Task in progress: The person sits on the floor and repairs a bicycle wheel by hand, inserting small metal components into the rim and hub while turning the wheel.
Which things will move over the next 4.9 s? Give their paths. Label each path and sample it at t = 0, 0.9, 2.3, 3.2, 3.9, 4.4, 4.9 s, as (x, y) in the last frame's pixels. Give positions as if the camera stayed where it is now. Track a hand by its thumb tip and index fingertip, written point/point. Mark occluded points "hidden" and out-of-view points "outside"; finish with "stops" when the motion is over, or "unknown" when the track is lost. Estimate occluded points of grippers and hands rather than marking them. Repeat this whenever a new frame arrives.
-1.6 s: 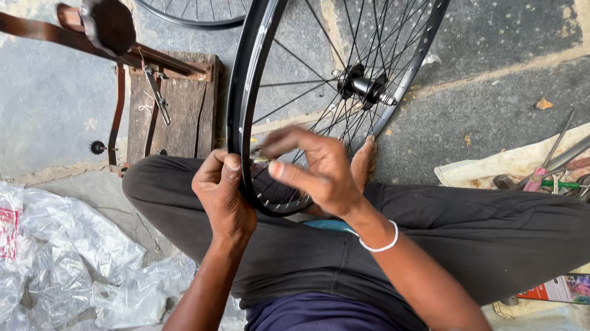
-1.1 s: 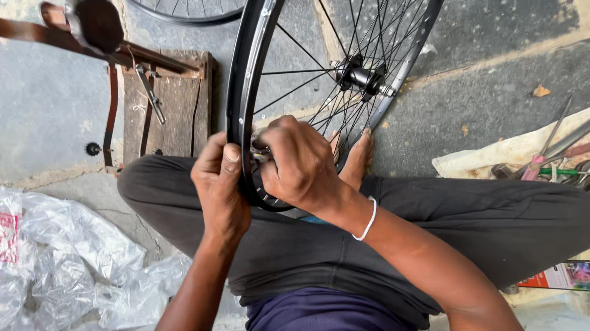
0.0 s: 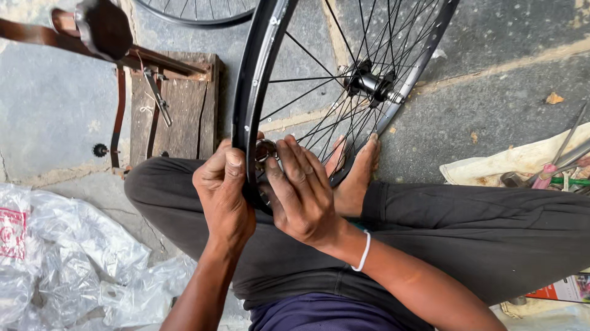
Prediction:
black spoked bicycle wheel: (364, 82) (362, 82) (361, 97) (359, 98) (360, 96) (357, 95) (356, 92)
round metal spoke wrench: (265, 152) (265, 157) (254, 154) (254, 152) (253, 147) (250, 148) (259, 147)
left hand: (239, 148)/(247, 166) (239, 155)/(245, 162) (224, 150)/(237, 164) (224, 153)/(231, 147) (226, 149)/(233, 140) (224, 151)/(239, 137) (233, 137)/(240, 145)
right hand: (269, 175)/(273, 158) (270, 163)/(273, 158) (272, 174)/(257, 143) (255, 147)/(243, 125) (253, 142)/(262, 140) (254, 148)/(262, 147) (266, 147)/(270, 145)

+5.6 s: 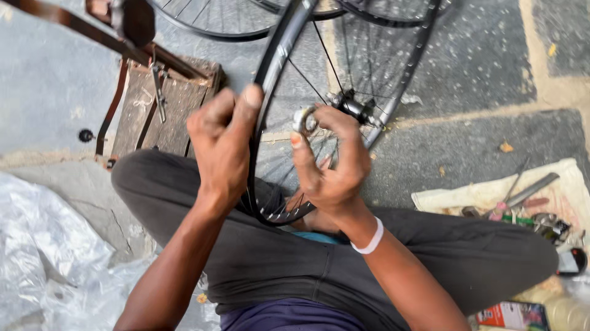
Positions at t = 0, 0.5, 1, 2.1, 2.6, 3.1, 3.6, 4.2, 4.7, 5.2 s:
black spoked bicycle wheel: (347, 107) (337, 99) (336, 94) (347, 102) (349, 98) (351, 101) (353, 98) (354, 103) (356, 101) (362, 98)
round metal spoke wrench: (305, 120) (270, 148) (261, 144) (263, 148) (267, 143) (270, 152) (272, 146) (259, 151) (248, 151) (247, 150)
left hand: (250, 93)/(235, 131) (243, 147)/(247, 146) (236, 137)/(243, 139) (240, 146)/(254, 142) (242, 136)/(251, 144) (248, 144)/(262, 142) (246, 137)/(255, 144) (231, 141)/(241, 157) (220, 147)/(227, 149) (219, 147)/(229, 149)
right hand: (296, 133)/(311, 114) (271, 157)/(273, 143) (260, 158)/(258, 134) (264, 162)/(269, 149) (266, 151)/(271, 143) (274, 151)/(278, 147) (271, 149)/(274, 142) (272, 172)/(264, 138) (258, 172)/(250, 143) (249, 158)/(250, 126)

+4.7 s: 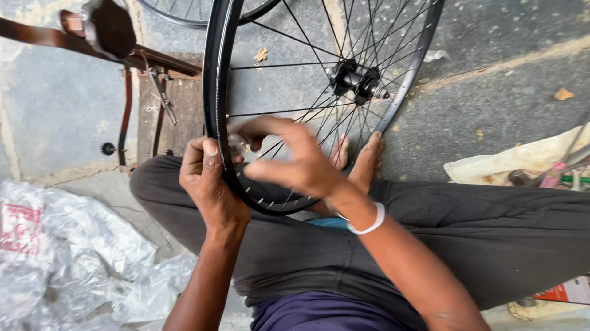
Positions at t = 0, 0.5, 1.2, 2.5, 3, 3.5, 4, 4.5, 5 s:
black spoked bicycle wheel: (345, 79) (352, 75) (352, 80) (351, 81) (356, 75) (333, 72) (343, 65) (347, 73) (350, 74)
round metal spoke wrench: (238, 146) (239, 146) (243, 141) (244, 138) (250, 142) (272, 116) (250, 142) (249, 150) (256, 148)
left hand: (209, 145)/(219, 147) (209, 145)/(221, 147) (215, 144)/(224, 143) (217, 141)/(231, 137) (221, 139)/(241, 129) (196, 91)/(222, 112) (220, 146)/(231, 154) (221, 148)/(230, 157) (225, 150)/(237, 148)
right hand: (250, 166)/(238, 138) (242, 153)/(238, 121) (260, 153)/(252, 139) (253, 149)/(258, 148) (260, 142)/(261, 143) (269, 133)/(279, 114) (258, 171)/(241, 125) (251, 165)/(239, 140) (253, 158)/(253, 139)

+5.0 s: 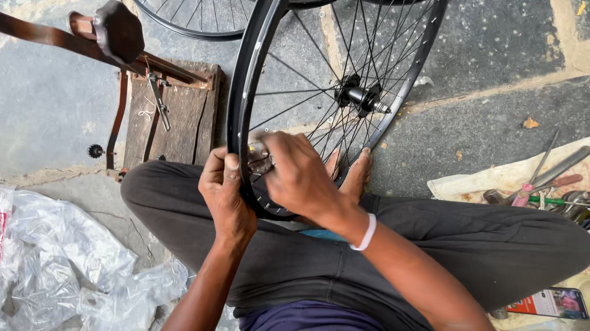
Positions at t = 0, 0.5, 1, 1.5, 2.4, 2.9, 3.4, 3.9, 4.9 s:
black spoked bicycle wheel: (351, 94) (350, 96) (354, 89) (352, 91) (350, 94) (343, 96) (350, 105) (354, 102) (357, 83)
round metal spoke wrench: (259, 160) (263, 166) (266, 157) (262, 160) (265, 159) (268, 121) (253, 145) (256, 146) (267, 135)
left hand: (230, 160)/(241, 159) (238, 159)/(248, 155) (240, 159)/(250, 166) (240, 152)/(253, 154) (243, 157)/(255, 151) (215, 137)/(225, 142) (224, 153)/(234, 146) (231, 152)/(247, 142) (243, 134)/(255, 134)
right hand: (256, 169)/(257, 151) (264, 170)/(254, 134) (268, 178)/(263, 150) (270, 157)/(271, 150) (272, 155)/(269, 150) (257, 144)/(260, 120) (254, 158)/(256, 134) (260, 155)/(263, 152) (272, 127)/(265, 119)

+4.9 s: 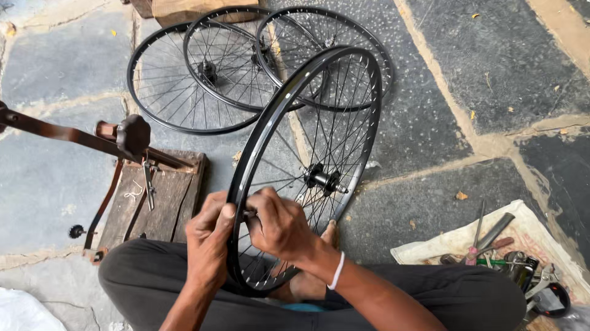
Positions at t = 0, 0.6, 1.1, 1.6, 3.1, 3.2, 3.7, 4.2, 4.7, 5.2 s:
black spoked bicycle wheel: (317, 177) (314, 180) (318, 186) (317, 185) (317, 191) (316, 190) (315, 186) (313, 196) (313, 188) (314, 190)
round metal spoke wrench: (250, 213) (249, 208) (250, 219) (252, 213) (258, 209) (256, 208) (251, 216) (259, 224) (251, 223) (248, 226)
left hand: (232, 212)/(241, 212) (229, 208)/(235, 210) (232, 216)/(234, 215) (230, 212)/(233, 202) (229, 216)/(231, 212) (229, 215)/(230, 209) (232, 218)/(236, 222) (217, 203)/(235, 211) (230, 223)/(231, 228) (230, 218)/(232, 222)
right hand: (254, 207)/(250, 201) (251, 212)/(255, 211) (249, 207)/(254, 208) (252, 226)/(261, 204) (263, 209)/(269, 198) (257, 214)/(255, 205) (242, 235)/(241, 219) (254, 233)/(260, 222) (255, 243)/(251, 212) (256, 239)/(258, 231)

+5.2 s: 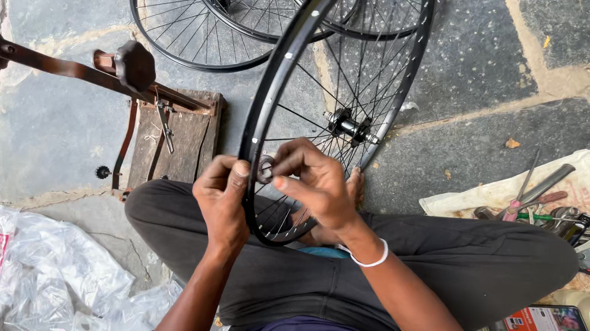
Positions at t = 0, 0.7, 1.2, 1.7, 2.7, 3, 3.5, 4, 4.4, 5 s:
round metal spoke wrench: (266, 169) (276, 170) (272, 175) (280, 169) (273, 169) (273, 167) (279, 159) (271, 161) (276, 174) (280, 165)
left hand: (245, 160)/(248, 165) (256, 173)/(267, 170) (254, 163)/(257, 175) (264, 164)/(270, 171) (251, 164)/(253, 165) (252, 165)/(259, 169) (247, 161)/(250, 159) (250, 160)/(256, 166) (252, 163)/(259, 171) (250, 174)/(248, 195)
right hand: (277, 184)/(279, 175) (275, 185)/(283, 177) (277, 174)/(283, 172) (283, 178)/(288, 166) (276, 160)/(280, 157) (276, 181)/(280, 154) (288, 160)/(293, 150) (273, 176)/(271, 153) (269, 184)/(275, 171) (285, 182)/(291, 158)

